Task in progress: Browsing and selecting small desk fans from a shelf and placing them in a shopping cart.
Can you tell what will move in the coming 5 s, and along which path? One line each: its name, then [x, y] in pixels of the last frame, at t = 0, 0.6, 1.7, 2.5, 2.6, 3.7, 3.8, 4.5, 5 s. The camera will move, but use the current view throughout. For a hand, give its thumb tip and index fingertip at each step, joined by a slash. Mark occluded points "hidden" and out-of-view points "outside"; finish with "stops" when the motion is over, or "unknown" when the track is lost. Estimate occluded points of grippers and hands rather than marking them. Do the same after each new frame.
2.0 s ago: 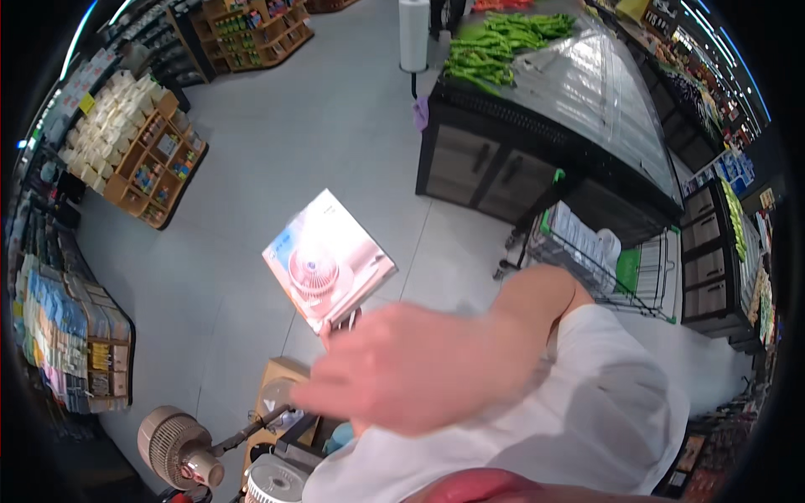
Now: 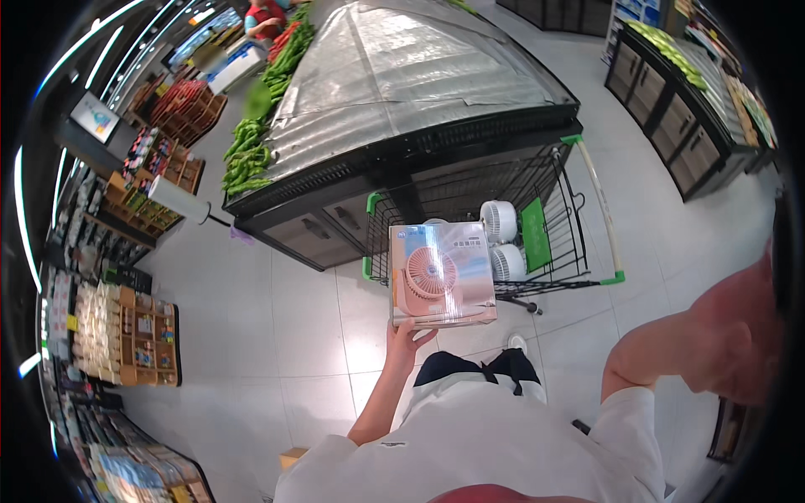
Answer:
pink desk fan box: [441, 274] [437, 341] [362, 482] outside outside outside outside outside outside
left hand: [411, 321]/[408, 311] [473, 389]/[454, 399] outside outside unknown
right hand: [743, 294]/[765, 272] [465, 314]/[458, 316] [373, 470]/[358, 470] [301, 488]/[292, 489] [299, 483]/[291, 484] [304, 464]/[295, 461] [308, 466]/[299, 463] [353, 334]/[356, 328] [453, 358]/[466, 346]

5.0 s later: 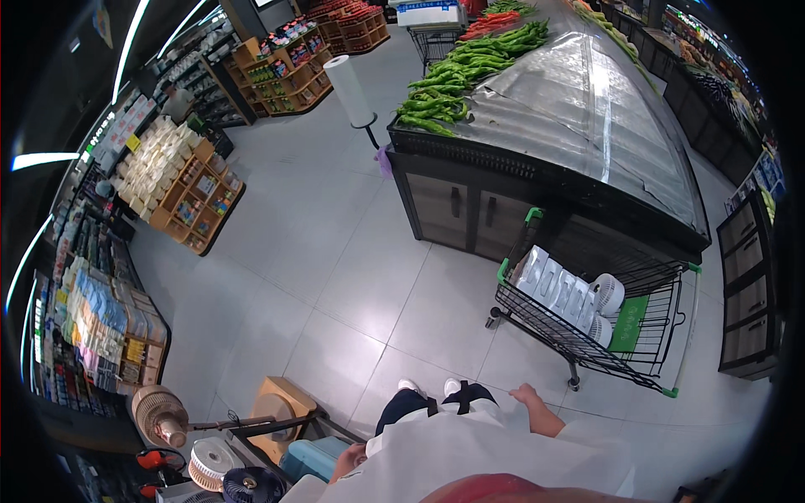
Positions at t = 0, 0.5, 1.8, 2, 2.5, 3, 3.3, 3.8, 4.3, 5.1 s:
pink desk fan box: [574, 301] [574, 301] [561, 313] [570, 303] [598, 262] [515, 447] [505, 452] [458, 447] outside outside
left hand: [369, 435]/[370, 436] [391, 349]/[392, 349] [475, 404]/[471, 406] [489, 407]/[484, 407] [522, 447]/[518, 444] [536, 472]/[494, 494] [520, 471]/[489, 478] [479, 463]/[448, 473] outside outside
right hand: [507, 393]/[519, 388] [522, 387]/[530, 386] [557, 310]/[558, 317] [569, 297]/[568, 305] [623, 289]/[624, 300] [514, 433]/[530, 419] [503, 460]/[510, 447] [459, 452]/[451, 450] [401, 483]/[384, 479] outside

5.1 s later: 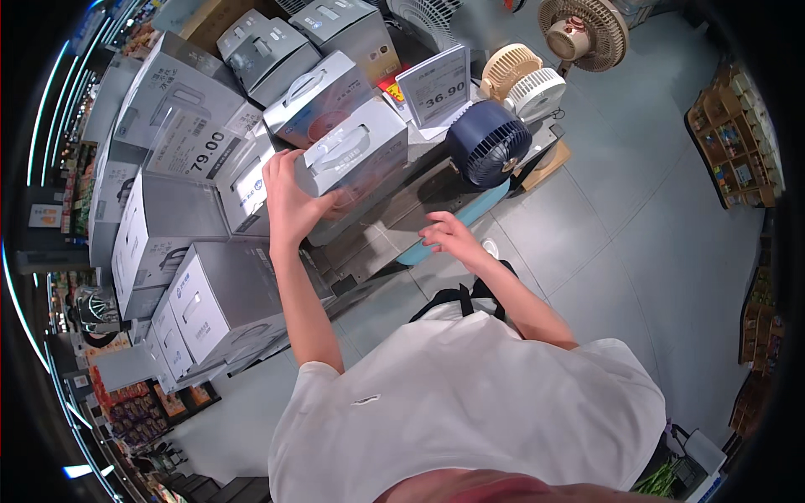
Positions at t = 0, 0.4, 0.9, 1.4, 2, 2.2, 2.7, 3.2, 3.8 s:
pink desk fan box: [353, 158] [361, 123] [345, 124] [340, 124] [349, 152] [349, 152] [349, 152] hidden hidden
left hand: [336, 195]/[303, 156] [334, 167]/[303, 127] [311, 165]/[290, 126] [306, 147]/[292, 129] [425, 297]/[426, 294] [388, 313]/[384, 314] [472, 300]/[471, 298] [479, 444]/[486, 446] [481, 451]/[481, 450]
right hand: [429, 234]/[429, 218] [425, 207]/[416, 199] [363, 162]/[366, 146] [418, 216]/[408, 216] [523, 336]/[521, 335] [527, 391]/[528, 390] [458, 459]/[467, 475] [446, 461]/[445, 461] [438, 461]/[434, 458]

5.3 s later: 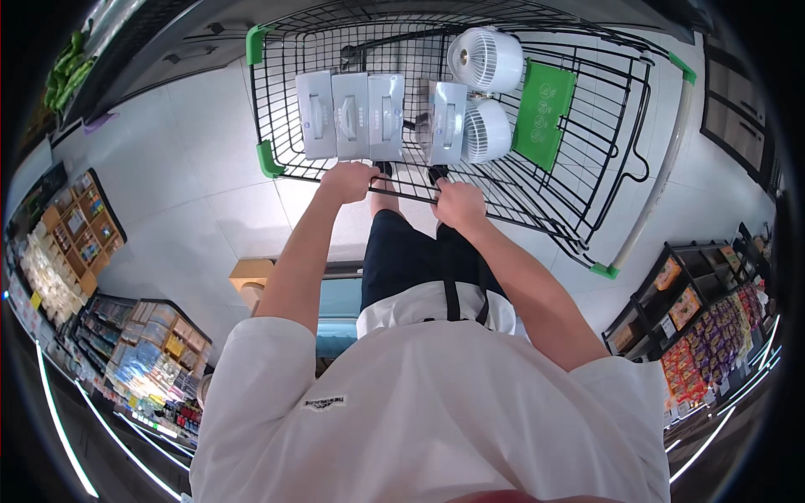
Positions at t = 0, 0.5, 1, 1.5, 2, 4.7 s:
left hand: [361, 183]/[369, 181] [377, 190]/[376, 184] [375, 189]/[380, 184] [375, 181]/[380, 179] [364, 169]/[373, 165] [385, 147]/[374, 138]
right hand: [438, 201]/[448, 198] [449, 199]/[449, 189] [450, 207]/[458, 202] [447, 201]/[456, 197] [450, 189]/[452, 185] [455, 166]/[460, 151]

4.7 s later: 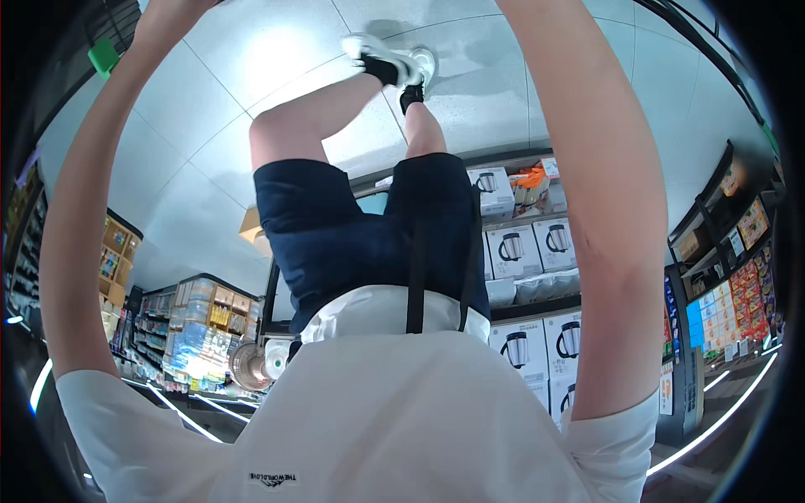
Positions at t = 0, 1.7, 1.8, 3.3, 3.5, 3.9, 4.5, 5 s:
left hand: outside outside outside [279, 21]/outside outside outside/[231, 5] [222, 10]/[218, 18] outside

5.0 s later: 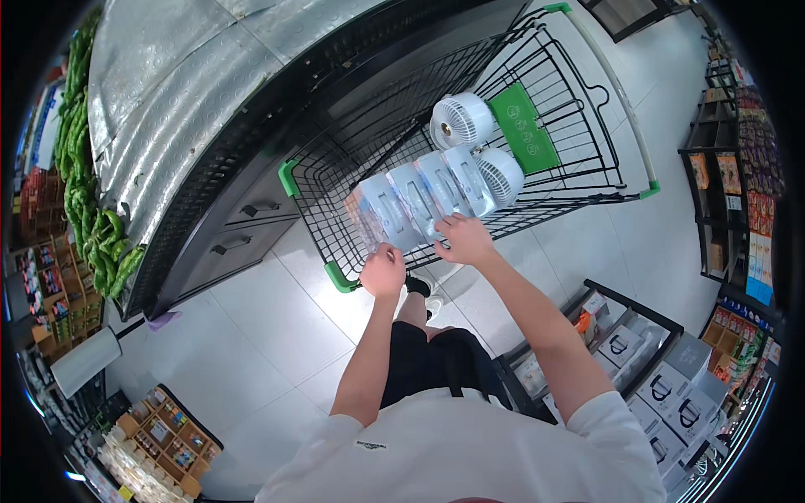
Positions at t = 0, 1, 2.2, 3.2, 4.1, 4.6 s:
pink desk fan box: [386, 214] [378, 209] [375, 184] outside outside outside
left hand: [393, 251]/[392, 252] [371, 191]/[368, 185] [429, 140]/[431, 130] outside outside outside
right hand: [441, 241]/[446, 230] [453, 418]/[449, 416] [392, 412]/[390, 408] [463, 491]/[472, 502] outside outside

